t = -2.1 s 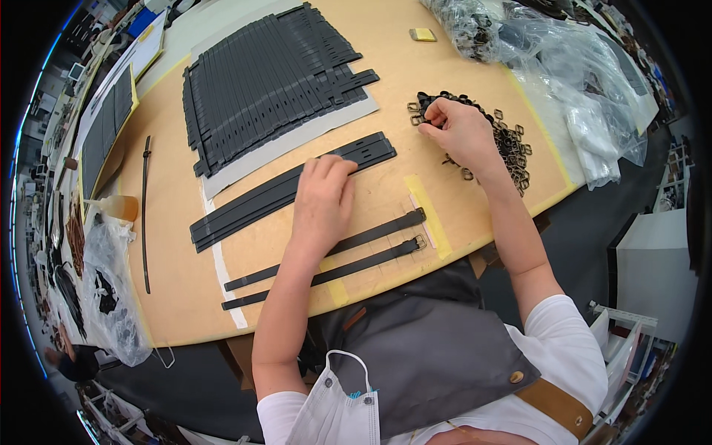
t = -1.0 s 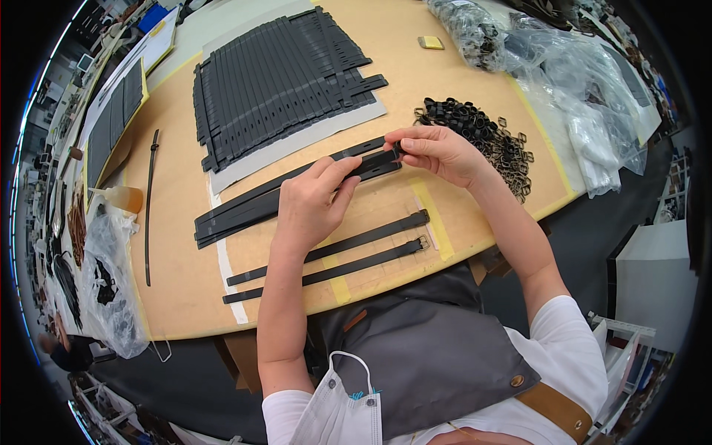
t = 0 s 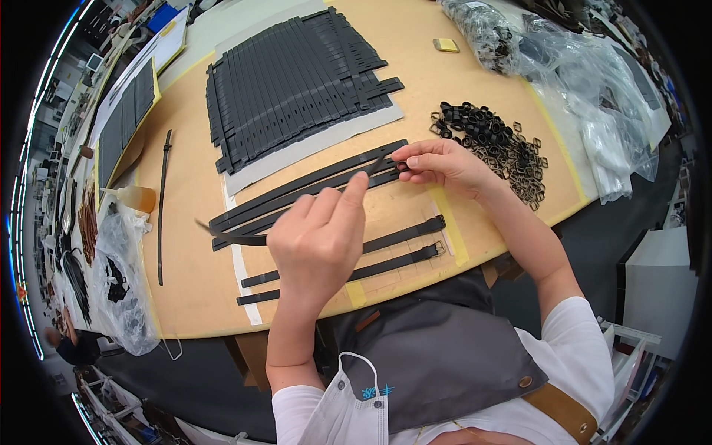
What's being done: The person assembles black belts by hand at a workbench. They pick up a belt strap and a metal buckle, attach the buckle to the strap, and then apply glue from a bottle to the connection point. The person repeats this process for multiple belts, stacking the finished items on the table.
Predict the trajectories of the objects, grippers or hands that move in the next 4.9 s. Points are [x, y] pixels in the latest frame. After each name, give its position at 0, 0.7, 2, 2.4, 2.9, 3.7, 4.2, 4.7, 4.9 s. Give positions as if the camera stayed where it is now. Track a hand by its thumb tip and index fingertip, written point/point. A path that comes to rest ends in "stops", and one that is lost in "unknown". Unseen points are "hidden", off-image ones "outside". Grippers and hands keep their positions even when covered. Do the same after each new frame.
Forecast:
black belt strap: [265, 240] [290, 232] [287, 228] [287, 228] [304, 233] [299, 249] [301, 236] [313, 241] [309, 245]
black keeper loop: [400, 166] [408, 167] [406, 169] [404, 172] [395, 185] [395, 189] [392, 185] [388, 204] [384, 205]
left hand: [346, 198]/[357, 176] [371, 194]/[370, 180] [366, 196]/[366, 182] [367, 198]/[366, 184] [386, 200]/[381, 185] [387, 202]/[377, 190] [389, 200]/[379, 186] [405, 213]/[400, 195] [396, 211]/[387, 199]
right hand: [410, 160]/[395, 157] [415, 162]/[395, 157] [406, 174]/[391, 170] [404, 175]/[391, 175] [397, 192]/[381, 186] [396, 197]/[387, 185] [406, 181]/[394, 182] [410, 193]/[405, 189] [471, 160]/[467, 149]

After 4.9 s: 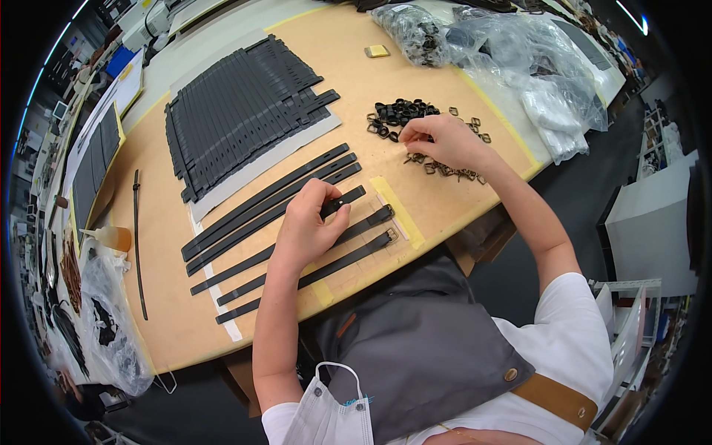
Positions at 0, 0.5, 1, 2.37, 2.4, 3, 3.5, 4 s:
metal buckle: hidden hidden [408, 155] [346, 206] [346, 206] [342, 191] [341, 188] [358, 194]
left hand: [345, 208]/[335, 199] [339, 207]/[334, 195] [346, 201]/[338, 184] [346, 217]/[337, 206] [346, 216]/[338, 206] [344, 205]/[333, 192] [335, 205]/[326, 194] [352, 211]/[342, 198]
right hand: [410, 150]/[405, 141] [414, 162]/[410, 151] [410, 168]/[412, 161] [350, 208]/[349, 201] [351, 208]/[349, 200] [340, 193]/[343, 182] [358, 171]/[345, 175] [346, 208]/[347, 210]

